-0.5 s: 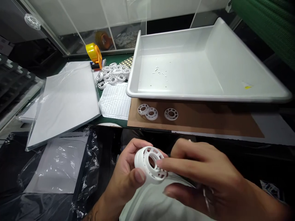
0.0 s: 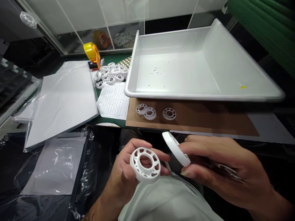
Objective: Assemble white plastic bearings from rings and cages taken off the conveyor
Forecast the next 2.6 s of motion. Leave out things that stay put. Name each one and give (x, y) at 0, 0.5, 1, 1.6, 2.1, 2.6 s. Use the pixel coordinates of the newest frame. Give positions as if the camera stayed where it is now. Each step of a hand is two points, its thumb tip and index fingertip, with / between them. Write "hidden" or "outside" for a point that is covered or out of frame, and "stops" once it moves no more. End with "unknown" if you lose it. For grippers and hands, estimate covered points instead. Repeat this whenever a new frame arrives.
white plastic bearing ring: (146, 165) (147, 167) (157, 164) (173, 165) (141, 110) (147, 110)
white plastic bearing ring: (176, 149) (176, 151) (165, 165) (172, 157) (141, 106) (147, 106)
slim metal utility knife: (227, 171) (230, 173) (194, 193) (203, 160) (214, 145) (246, 146)
left hand: (125, 167)/(150, 148) (126, 172)/(153, 151) (163, 170)/(159, 143) (165, 161)/(165, 163) (146, 116)/(142, 114) (150, 114)/(146, 113)
right hand: (185, 167)/(178, 158) (186, 171)/(175, 160) (172, 169)/(176, 180) (180, 162)/(171, 162) (185, 138)/(178, 138) (212, 135)/(204, 138)

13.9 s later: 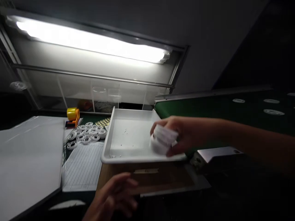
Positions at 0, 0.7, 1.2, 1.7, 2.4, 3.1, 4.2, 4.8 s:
stack of white plastic bearing rings: (163, 140) (114, 199) (141, 217) outside outside outside outside outside
left hand: (114, 192)/(136, 174) (118, 199)/(113, 187) outside/(120, 201) outside/(134, 206) outside/(139, 209) outside/(139, 215) outside/(139, 208) outside/(123, 213)
right hand: (162, 153)/(163, 148) (144, 198)/(133, 205) outside/(130, 197) outside/(125, 200) outside/(132, 195) outside/(134, 199) outside outside/(131, 204)

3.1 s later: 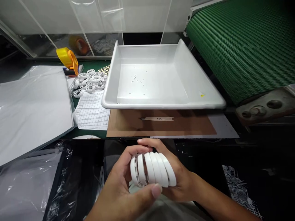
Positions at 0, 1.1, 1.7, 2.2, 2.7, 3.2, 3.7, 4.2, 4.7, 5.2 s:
stack of white plastic bearing rings: (153, 169) (145, 171) (151, 163) (131, 158) (137, 172) (130, 185) (130, 186) (131, 186) (125, 185) (125, 189)
left hand: (163, 183)/(147, 154) (150, 176)/(145, 153) (129, 183)/(131, 149) (134, 151)/(130, 138) (154, 196)/(148, 150) (144, 215)/(139, 163) (148, 220)/(140, 165) outside/(141, 165) (100, 191)/(143, 149) (111, 171)/(143, 146)
right hand: (147, 193)/(141, 143) (158, 200)/(143, 187) (140, 188)/(139, 144) (137, 172)/(128, 160) (142, 161)/(135, 176) (142, 174)/(134, 202) (154, 192)/(141, 182) (150, 198)/(139, 185) (164, 164)/(153, 163) (165, 170)/(153, 166)

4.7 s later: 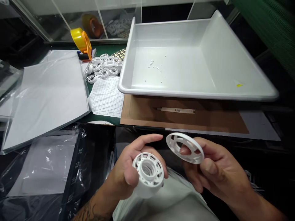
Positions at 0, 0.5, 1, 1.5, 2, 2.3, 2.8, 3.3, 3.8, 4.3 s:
slim metal utility knife: (177, 110) (177, 110) (177, 110) (177, 110) (177, 110) (177, 110) (169, 124) (141, 171) (142, 171) (139, 170)
stack of white plastic bearing rings: (148, 174) (147, 178) (148, 176) (148, 176) (140, 162) (132, 160) (124, 165) (124, 177) (121, 180) (122, 175)
white plastic bearing ring: (185, 148) (187, 151) (195, 138) (188, 158) (184, 113) (152, 113) (144, 113) stops
white plastic bearing ring: hidden hidden (189, 145) (174, 164) (176, 115) (152, 116) (144, 117) stops
left hand: (125, 177)/(163, 139) (136, 157)/(163, 136) (122, 171)/(162, 133) (131, 169)/(162, 133) (147, 151)/(150, 134) (139, 139)/(141, 134) (104, 148)/(131, 134) (111, 193)/(131, 139) (109, 195)/(134, 140) (108, 176)/(135, 141)
right hand: (199, 159)/(177, 155) (203, 166)/(178, 159) (200, 156)/(178, 158) (172, 190)/(172, 188) (168, 124)/(170, 127) (157, 120)/(153, 113) unknown

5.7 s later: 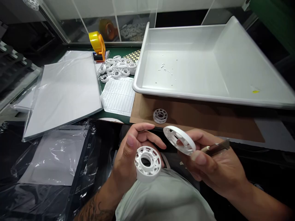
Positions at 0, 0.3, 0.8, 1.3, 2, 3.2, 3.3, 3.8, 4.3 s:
slim metal utility knife: (212, 149) (213, 149) (209, 152) (211, 150) (201, 161) (209, 156) (211, 156) (184, 168) (172, 164)
stack of white plastic bearing rings: (148, 163) (149, 164) (151, 162) (152, 166) (153, 165) (144, 169) (145, 169) (142, 167) (155, 165)
white plastic bearing ring: (179, 140) (179, 142) (186, 140) (187, 139) (178, 148) (193, 142) (193, 143) (172, 155) (161, 158)
white plastic bearing ring: hidden hidden (177, 143) (178, 143) (168, 153) (184, 144) (184, 145) (163, 159) (157, 162)
left hand: (129, 131)/(153, 129) (133, 130)/(155, 129) (135, 128)/(157, 126) (129, 127)/(161, 127) (131, 125)/(161, 125) (112, 126)/(155, 125) (112, 127)/(156, 125) (112, 128)/(153, 124) (162, 138)/(162, 152)
right hand: (192, 148)/(177, 148) (191, 155)/(179, 154) (173, 166)/(172, 161) (183, 169)/(182, 160) (167, 183)/(171, 174) (176, 175)/(178, 173) (175, 179)/(179, 173) (155, 194)/(161, 192) (159, 180)/(169, 177)

